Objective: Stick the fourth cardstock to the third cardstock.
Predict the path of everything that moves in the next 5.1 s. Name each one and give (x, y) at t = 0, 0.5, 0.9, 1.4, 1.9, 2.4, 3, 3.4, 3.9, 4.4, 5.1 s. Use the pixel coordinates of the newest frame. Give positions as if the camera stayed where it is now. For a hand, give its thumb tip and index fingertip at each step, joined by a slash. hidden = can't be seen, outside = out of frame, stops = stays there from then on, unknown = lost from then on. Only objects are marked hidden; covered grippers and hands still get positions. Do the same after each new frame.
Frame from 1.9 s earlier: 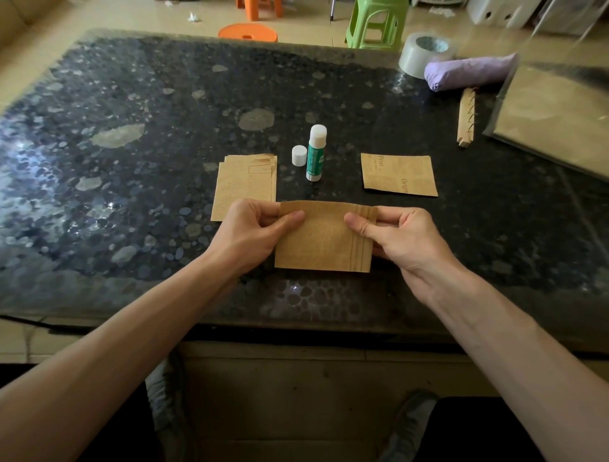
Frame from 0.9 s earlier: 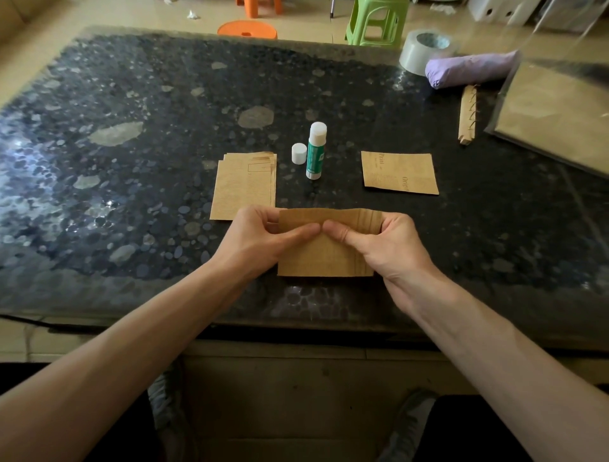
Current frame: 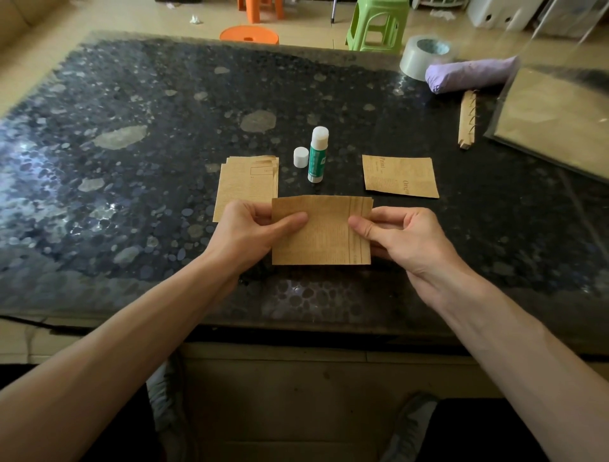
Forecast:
brown cardstock with printed lines: (322, 231) (330, 231) (328, 232) (326, 228) (318, 220) (327, 232) (324, 221) (320, 216) (333, 222) (326, 214) (325, 220)
left hand: (303, 214)/(303, 212) (318, 222)/(316, 225) (316, 225)/(313, 225) (302, 218)/(305, 223) (315, 226)/(308, 220) (314, 225)/(312, 232) (300, 219)/(301, 220) (310, 226)/(308, 228) (315, 229)/(315, 232) (304, 224)/(307, 226) (321, 241)/(317, 238)
right hand: (351, 220)/(356, 211) (329, 222)/(341, 217) (331, 227)/(341, 219) (344, 223)/(348, 216) (344, 215)/(351, 210) (328, 227)/(339, 221) (351, 225)/(348, 220) (340, 220)/(341, 212) (331, 227)/(345, 222) (346, 224)/(348, 218) (327, 230)/(337, 226)

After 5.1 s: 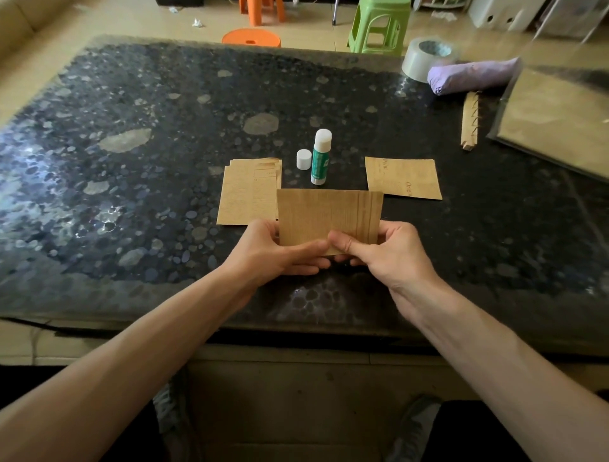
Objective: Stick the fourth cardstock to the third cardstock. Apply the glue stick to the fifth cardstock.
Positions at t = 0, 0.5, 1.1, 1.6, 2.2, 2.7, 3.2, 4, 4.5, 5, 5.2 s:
brown cardstock with printed lines: (329, 222) (335, 215) (322, 202) (325, 212) (325, 204) (382, 181) (404, 177) stops
brown cardstock with printed box: (249, 193) (249, 193) (249, 193) (249, 193) (249, 193) (249, 193) (249, 193) (247, 189) (287, 215) (320, 239) (335, 246)
left hand: (325, 243)/(321, 240) (314, 237)/(318, 239) (313, 225)/(311, 226) (313, 233)/(313, 237) (305, 227)/(309, 234) (322, 209)/(324, 208) (328, 207)/(328, 200) (261, 213)/(259, 210) (301, 217)/(306, 204) (294, 226)/(307, 210) (309, 253)/(312, 231)
right hand: (330, 232)/(341, 228) (341, 235)/(348, 229) (352, 224)/(348, 220) (339, 233)/(343, 222) (355, 225)/(356, 225) (419, 197)/(420, 191) (450, 180)/(455, 176) (388, 191)/(391, 191) (318, 211)/(315, 217) (356, 222)/(349, 214) (366, 220)/(358, 214)

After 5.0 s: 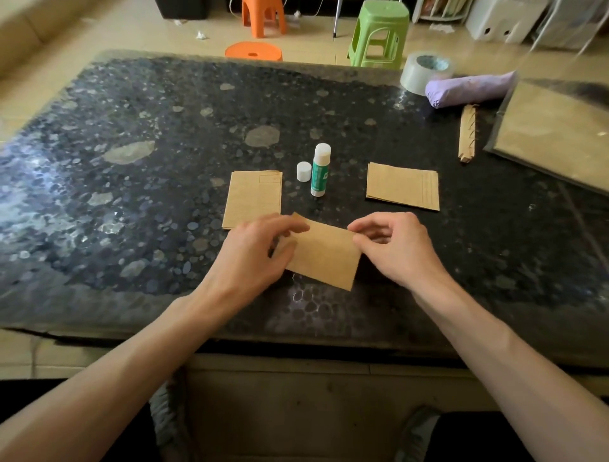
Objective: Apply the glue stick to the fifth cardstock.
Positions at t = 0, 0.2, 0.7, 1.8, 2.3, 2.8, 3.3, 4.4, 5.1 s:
brown cardstock with printed box: (319, 251) (333, 258) (342, 260) (300, 271) stops
green and white glue stick: (321, 171) (321, 171) (321, 171) (356, 196) (322, 233) (314, 236) (312, 233) stops
left hand: (293, 239)/(306, 223) (308, 265)/(311, 243) (316, 275)/(316, 243) (315, 277)/(304, 230) (315, 277)/(306, 233) (315, 275)/(305, 231) (314, 275)/(305, 232) (314, 275)/(304, 233) (316, 277)/(300, 228)
right hand: (355, 234)/(348, 226) (364, 232)/(356, 226) (366, 236)/(360, 224) (352, 190)/(355, 186) (311, 243)/(311, 219) (311, 249)/(307, 226) (304, 248)/(308, 225) (298, 246)/(309, 227) (305, 242)/(310, 224)

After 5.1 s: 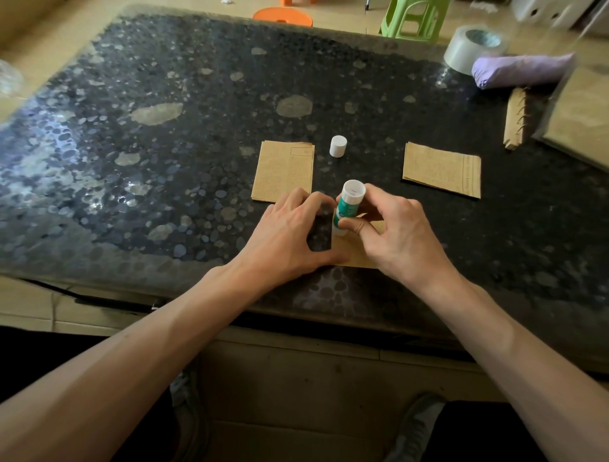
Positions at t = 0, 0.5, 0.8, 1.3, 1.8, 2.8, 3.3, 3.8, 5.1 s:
green and white glue stick: (347, 206) (347, 199) (346, 193) (347, 189) (370, 175) (349, 212) (350, 208) (347, 196) (367, 192)
left hand: (348, 256)/(334, 205) (348, 256)/(329, 197) (347, 257)/(328, 194) (347, 257)/(327, 195) (346, 256)/(329, 199) stops
right hand: (340, 219)/(345, 201) (340, 211)/(345, 194) (340, 204)/(344, 187) (341, 200)/(346, 182) (357, 189)/(364, 164) (346, 224)/(340, 199) (344, 220)/(347, 196) (341, 207)/(347, 187) (355, 202)/(365, 180)

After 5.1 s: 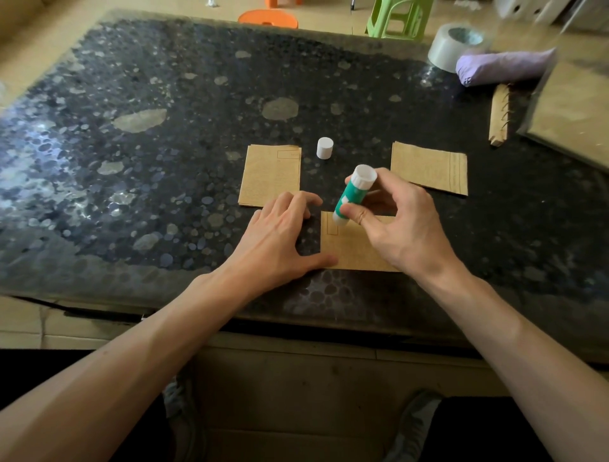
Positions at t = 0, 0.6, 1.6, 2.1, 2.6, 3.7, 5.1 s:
green and white glue stick: (354, 193) (339, 196) (345, 192) (351, 193) (355, 192) (362, 194) (383, 197)
right hand: (341, 204)/(351, 182) (331, 208)/(342, 191) (337, 203)/(346, 185) (342, 204)/(349, 184) (340, 204)/(355, 185) (347, 205)/(361, 192) (374, 210)/(377, 188)

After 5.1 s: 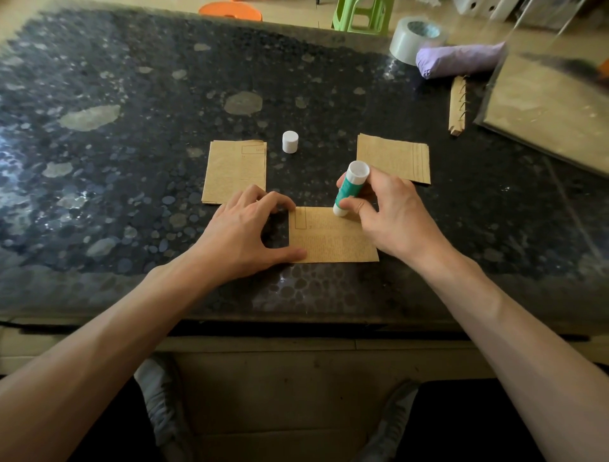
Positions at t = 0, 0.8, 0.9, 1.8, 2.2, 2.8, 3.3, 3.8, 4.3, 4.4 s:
green and white glue stick: (349, 189) (369, 188) (370, 188) (369, 166) (314, 190) (311, 194) (323, 194) (332, 195) (343, 196) (346, 197)
right hand: (341, 201)/(343, 180) (361, 200)/(361, 178) (361, 199)/(364, 178) (355, 175)/(360, 151) (307, 203)/(310, 177) (307, 206)/(304, 180) (316, 206)/(319, 184) (321, 206)/(328, 188) (331, 207)/(343, 194) (335, 210)/(344, 193)

